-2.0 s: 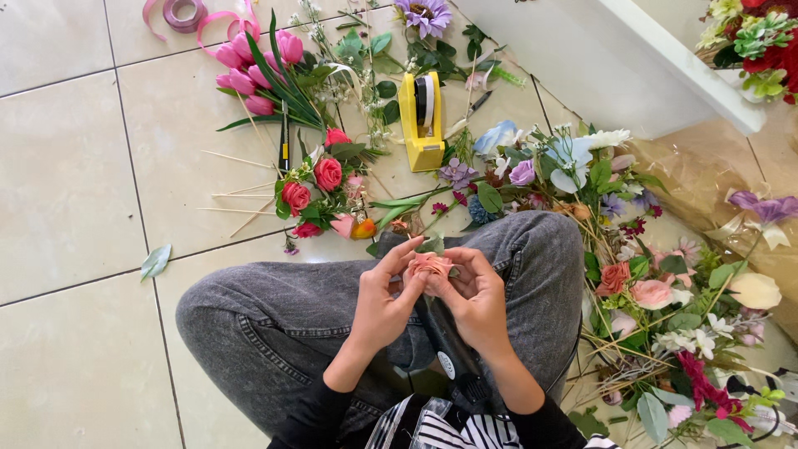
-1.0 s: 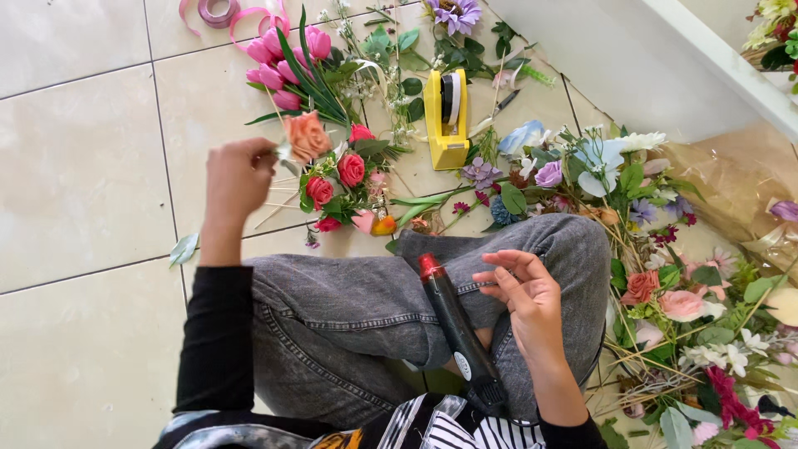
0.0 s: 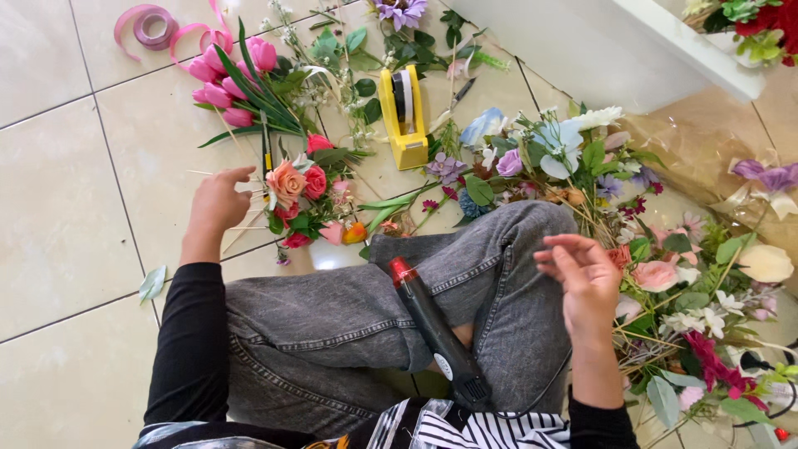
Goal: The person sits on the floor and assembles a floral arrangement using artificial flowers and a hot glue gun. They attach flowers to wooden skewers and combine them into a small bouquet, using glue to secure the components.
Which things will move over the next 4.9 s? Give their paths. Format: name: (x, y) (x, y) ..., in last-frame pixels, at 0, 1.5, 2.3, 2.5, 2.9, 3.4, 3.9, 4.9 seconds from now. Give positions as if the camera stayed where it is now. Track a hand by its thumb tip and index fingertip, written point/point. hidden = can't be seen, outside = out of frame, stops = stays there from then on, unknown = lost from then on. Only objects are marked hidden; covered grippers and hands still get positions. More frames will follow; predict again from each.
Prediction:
pale pink rose with green leaves on a skewer: hidden (620, 160) outside (554, 249) (437, 280) (349, 296) (343, 282) (349, 265)
black heat gun with red nozzle: (438, 333) (438, 333) (438, 333) (438, 333) (438, 333) (438, 333) (429, 327) (429, 358)
left hand: (249, 196)/(255, 171) (277, 194)/(269, 175) (269, 194)/(263, 179) (244, 194)/(233, 178) (379, 334)/(380, 275) (363, 293)/(354, 272) (349, 276)/(339, 262) (348, 257)/(344, 263)
right hand: (558, 250)/(558, 239) (598, 181)/(610, 186) (757, 216)/(760, 215) (502, 246)/(507, 242) (391, 289)/(395, 279) (404, 312)/(406, 272) (428, 370)/(433, 299) outside/(436, 336)

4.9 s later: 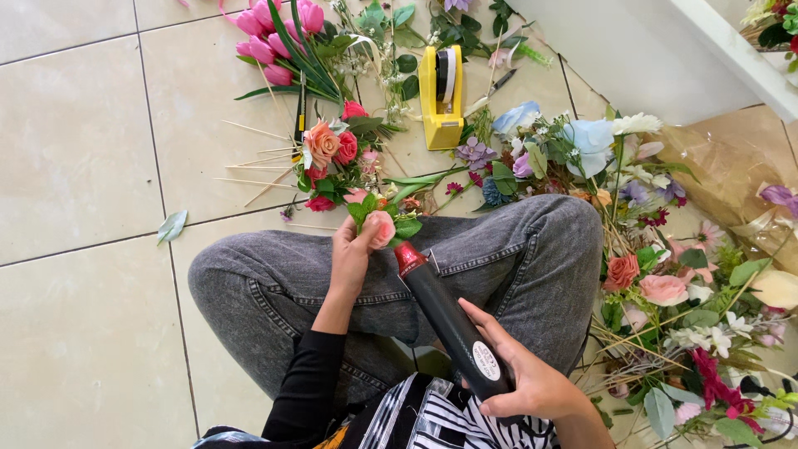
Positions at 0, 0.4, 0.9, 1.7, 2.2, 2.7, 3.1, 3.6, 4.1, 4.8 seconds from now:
left hand: (378, 220)/(373, 225) (373, 220)/(382, 216) (374, 219)/(377, 219) (379, 221)/(386, 216) stops
right hand: (477, 406)/(461, 303) (475, 396)/(461, 301) (480, 405)/(464, 300) (493, 400)/(469, 299) (486, 390)/(465, 293) (484, 394)/(466, 292) (488, 404)/(461, 305) (477, 411)/(449, 316) (479, 405)/(450, 315) (476, 409)/(443, 316)

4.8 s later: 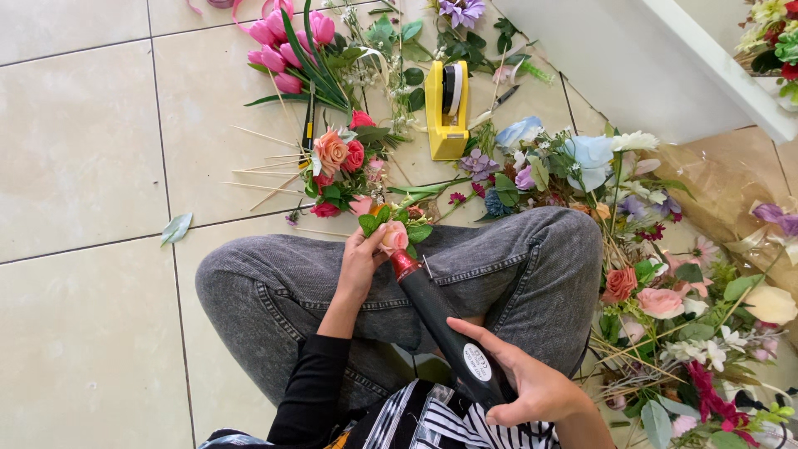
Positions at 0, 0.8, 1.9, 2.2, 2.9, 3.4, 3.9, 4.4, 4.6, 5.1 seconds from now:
black heat gun with red nozzle: (450, 327) (462, 315) (460, 316) (450, 328) (451, 318) (450, 319) (447, 322) (451, 324) (460, 313) (466, 314)
right hand: (483, 412)/(449, 321) (490, 398)/(459, 310) (492, 398)/(459, 313) (485, 410)/(451, 322) (484, 400)/(450, 313) (483, 401)/(450, 314) (483, 403)/(448, 317) (487, 405)/(452, 318) (490, 392)/(458, 308) (493, 391)/(462, 307)

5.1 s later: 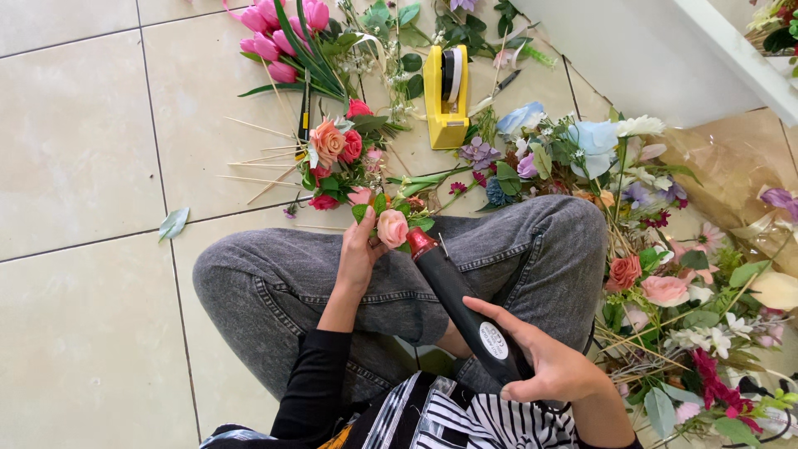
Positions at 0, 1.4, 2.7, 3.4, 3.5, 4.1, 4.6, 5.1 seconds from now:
pale pink rose with green leaves on a skewer: (391, 227) (390, 224) (400, 267) (401, 272) (398, 273) (409, 272) (412, 262) (418, 256)
black heat gun with red nozzle: (468, 308) (469, 310) (470, 232) (476, 233) (440, 249) (475, 240) (461, 264) (478, 252)
left hand: (372, 210)/(383, 220) (373, 210)/(382, 219) (383, 274)/(399, 237) (386, 272)/(408, 262) (386, 273)/(404, 265) (391, 263)/(405, 244) (387, 248)/(407, 236) (434, 279)/(409, 230)
right hand: (496, 386)/(464, 301) (506, 392)/(462, 304) (430, 300)/(444, 248) (440, 318)/(453, 263) (432, 332)/(438, 277) (446, 324)/(449, 269) (451, 342)/(448, 279) (462, 333)/(461, 274)

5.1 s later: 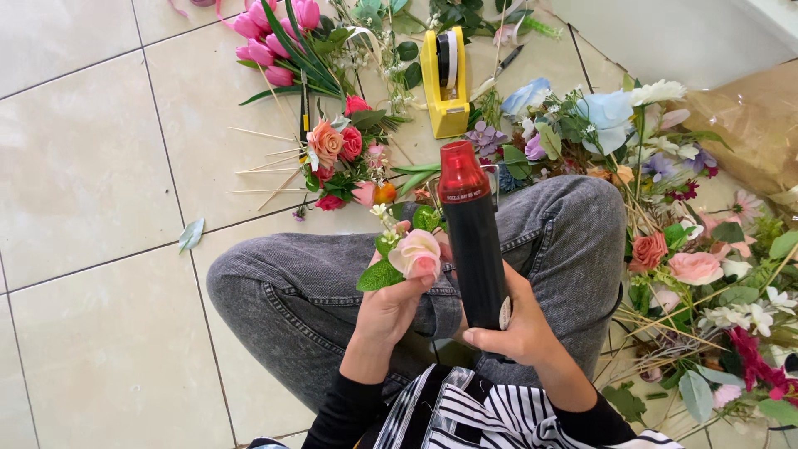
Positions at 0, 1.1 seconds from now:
pale pink rose with green leaves on a skewer: (415, 254) (420, 205)
black heat gun with red nozzle: (475, 247) (540, 337)
left hand: (432, 278)/(405, 229) (443, 229)/(421, 202)
right hand: (462, 332)/(459, 271) (569, 442)/(547, 311)

